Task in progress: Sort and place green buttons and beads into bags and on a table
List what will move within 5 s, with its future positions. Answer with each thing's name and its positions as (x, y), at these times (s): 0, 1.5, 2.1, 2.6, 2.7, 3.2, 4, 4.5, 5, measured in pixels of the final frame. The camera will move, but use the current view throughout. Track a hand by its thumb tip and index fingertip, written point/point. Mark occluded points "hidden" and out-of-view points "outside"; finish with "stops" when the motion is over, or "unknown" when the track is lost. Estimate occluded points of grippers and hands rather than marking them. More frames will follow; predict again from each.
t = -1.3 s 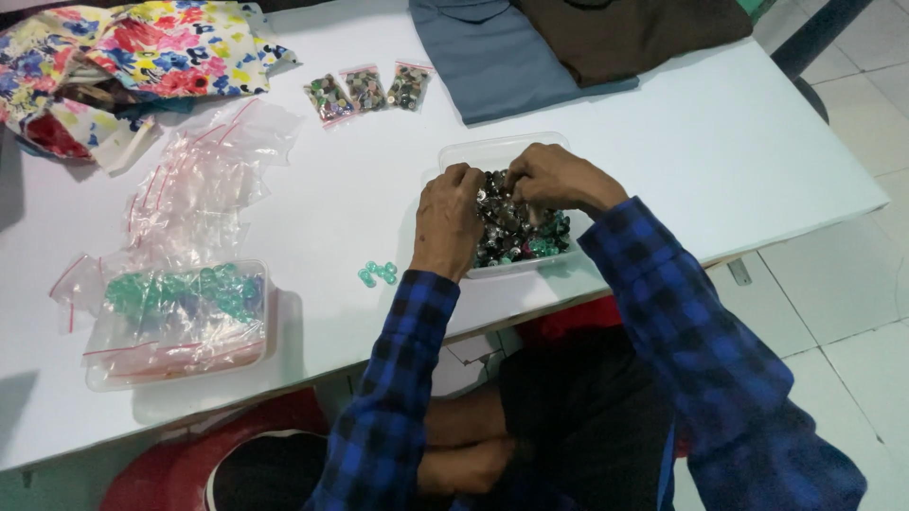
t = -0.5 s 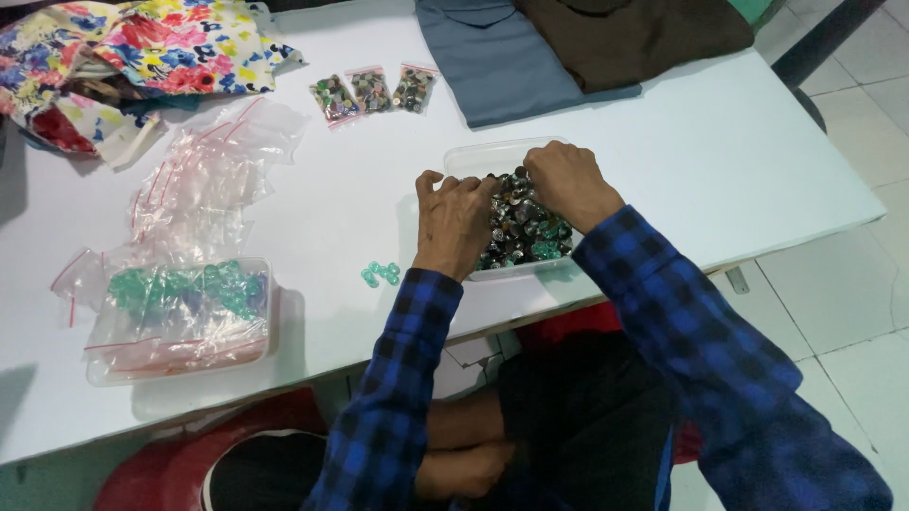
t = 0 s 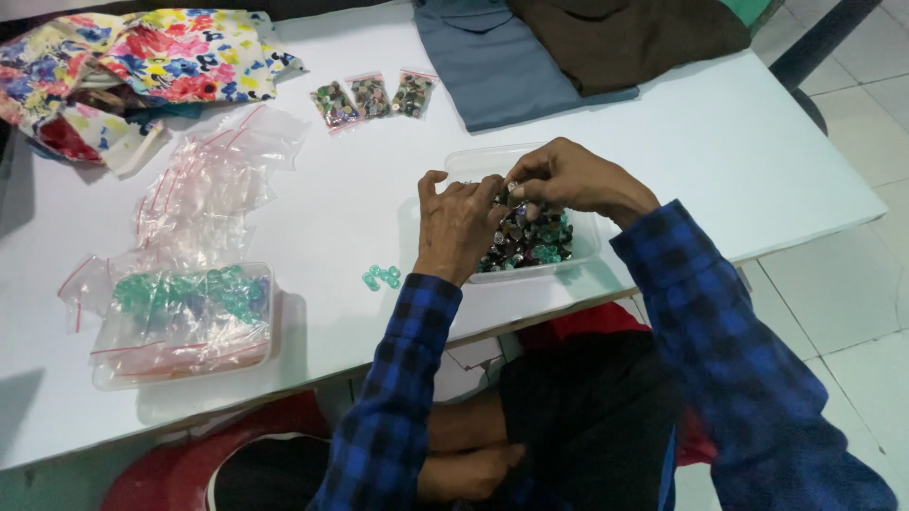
left hand: (500, 212)/(498, 188) (488, 199)/(499, 189) (489, 196)/(499, 185) (460, 202)/(458, 193) (398, 245)/(393, 236) (365, 294)/(348, 272) (373, 293)/(363, 271) (364, 296)/(352, 272) (308, 281)/(297, 259)
right hand: (517, 195)/(504, 194) (543, 168)/(528, 170) (521, 202)/(516, 197) (485, 189)/(483, 177) (441, 250)/(434, 238) (385, 290)/(388, 269) (382, 287)/(377, 261) (377, 289)/(365, 260) (355, 279)/(355, 264)

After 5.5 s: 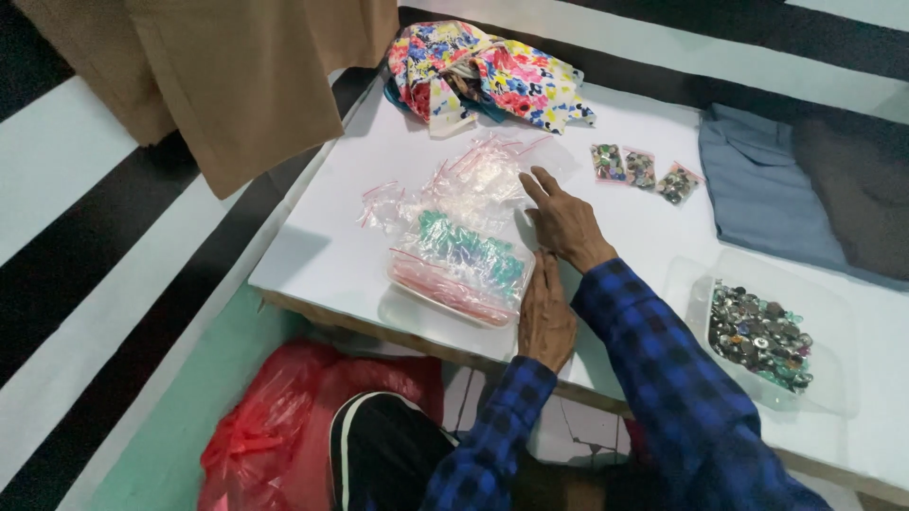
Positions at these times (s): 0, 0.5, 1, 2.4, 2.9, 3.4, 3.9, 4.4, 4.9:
small clear zip bag: hidden (537, 164) (539, 172) (621, 258) (601, 260) (605, 251) (630, 285) (632, 293) (631, 308)
left hand: (557, 300)/(551, 256) (558, 299)/(549, 254) (556, 300)/(548, 256) (621, 268)/(611, 269) (627, 277)/(628, 270) (605, 274)/(614, 268) (609, 270)/(618, 265) (614, 279)/(624, 269) (621, 306)/(618, 301)
right hand: (533, 211)/(521, 175) (528, 197)/(526, 199) (546, 191)/(537, 192) (659, 253)/(680, 224) (638, 285)/(641, 249) (643, 297)/(625, 284) (651, 298)/(629, 284) (660, 296)/(640, 292) (654, 316)/(639, 305)

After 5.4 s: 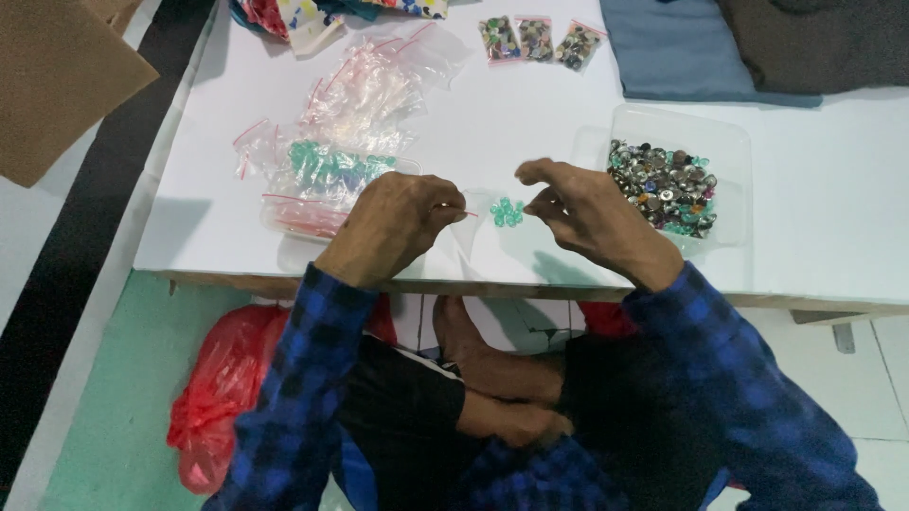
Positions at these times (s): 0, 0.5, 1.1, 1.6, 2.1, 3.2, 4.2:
small clear zip bag: (469, 231) (469, 230) (463, 228) (456, 218) (453, 219) (450, 220) (441, 217)
bunch of green buttons: (507, 212) (507, 212) (507, 212) (507, 212) (507, 212) (507, 212) (424, 233)
left hand: (456, 211)/(464, 212) (461, 212)/(463, 203) (457, 211)/(457, 205) (446, 203)/(445, 196) (444, 209)/(445, 202) (440, 207)/(441, 199) (429, 206)/(431, 200)
right hand: (531, 208)/(516, 180) (525, 209)/(514, 201) (503, 189)/(496, 168) (519, 198)/(514, 181) (515, 214)/(509, 204) (503, 215)/(507, 205) (487, 203)/(485, 194)

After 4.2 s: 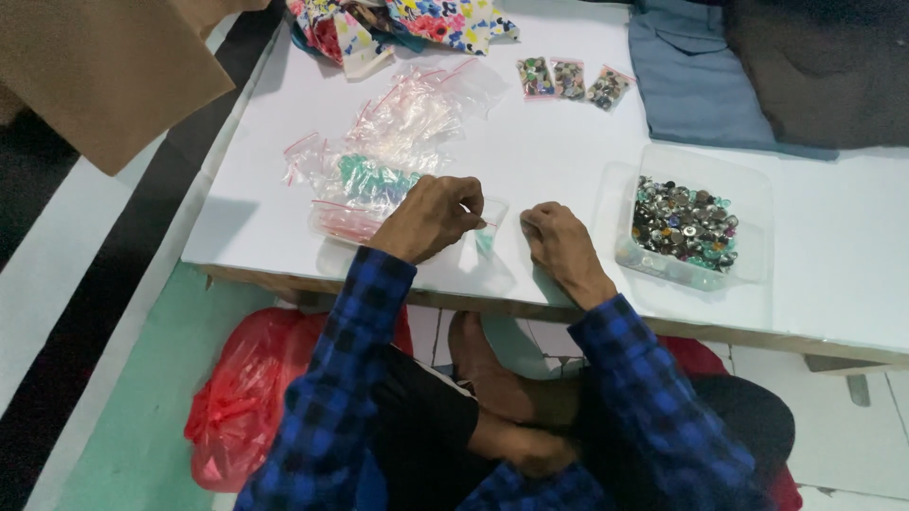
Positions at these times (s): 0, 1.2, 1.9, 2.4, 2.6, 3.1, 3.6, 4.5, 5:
small clear zip bag: (486, 233) (506, 235) (493, 242) (482, 217) (456, 204) (383, 210) (382, 220) hidden hidden
bunch of green buttons: (484, 243) (505, 238) (491, 251) (503, 232) (488, 199) (397, 187) (388, 194) hidden hidden
left hand: (475, 222)/(479, 216) (498, 217)/(492, 213) (498, 215)/(499, 204) (468, 194)/(453, 203) (425, 201)/(418, 215) (370, 229)/(360, 247) (391, 229)/(364, 209) (355, 202)/(333, 182) (362, 201)/(357, 175)
right hand: (524, 225)/(521, 217) (508, 225)/(517, 179) (499, 230)/(491, 225) (512, 212)/(513, 200) (496, 198)/(495, 181) (394, 168)/(388, 157) (391, 206)/(383, 174) (390, 210)/(392, 169) (384, 210)/(380, 177)

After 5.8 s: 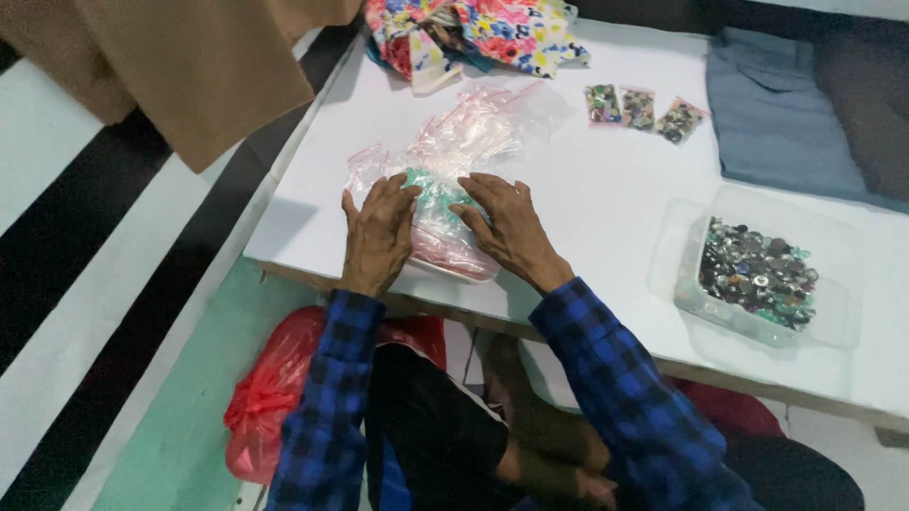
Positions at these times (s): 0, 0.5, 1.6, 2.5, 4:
left hand: (415, 204)/(424, 190) (471, 193)/(480, 173) (684, 254)/(706, 245) (671, 274)/(708, 271) (746, 279)/(764, 269)
right hand: (454, 207)/(455, 183) (511, 209)/(511, 181) (774, 263)/(755, 255) (752, 266)/(731, 264) (794, 280)/(781, 280)

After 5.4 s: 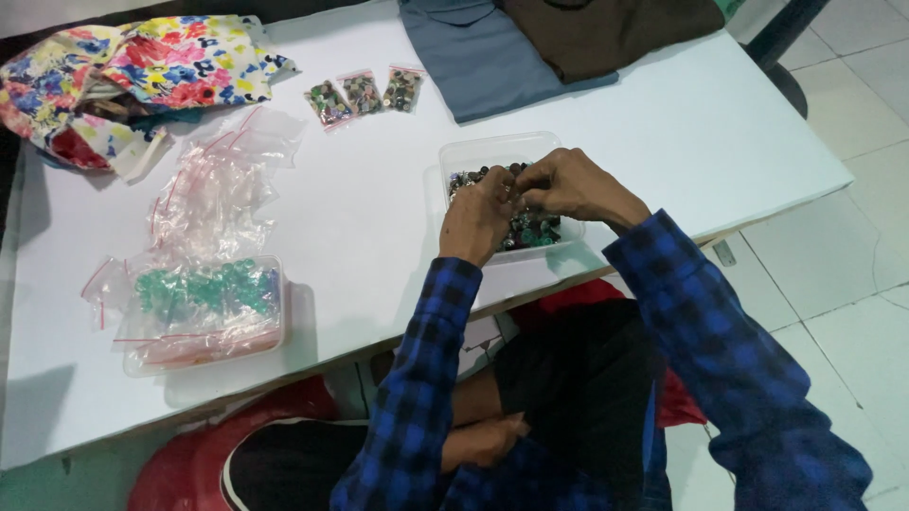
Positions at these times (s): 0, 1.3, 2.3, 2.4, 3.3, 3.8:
left hand: (500, 206)/(510, 185) (367, 253)/(362, 246) (363, 249)/(352, 231) (362, 247)/(351, 230) (363, 245)/(349, 224) (510, 205)/(520, 204)
right hand: (520, 200)/(509, 193) (376, 254)/(374, 243) (365, 245)/(353, 218) (363, 244)/(354, 214) (375, 238)/(373, 216) (539, 196)/(530, 200)

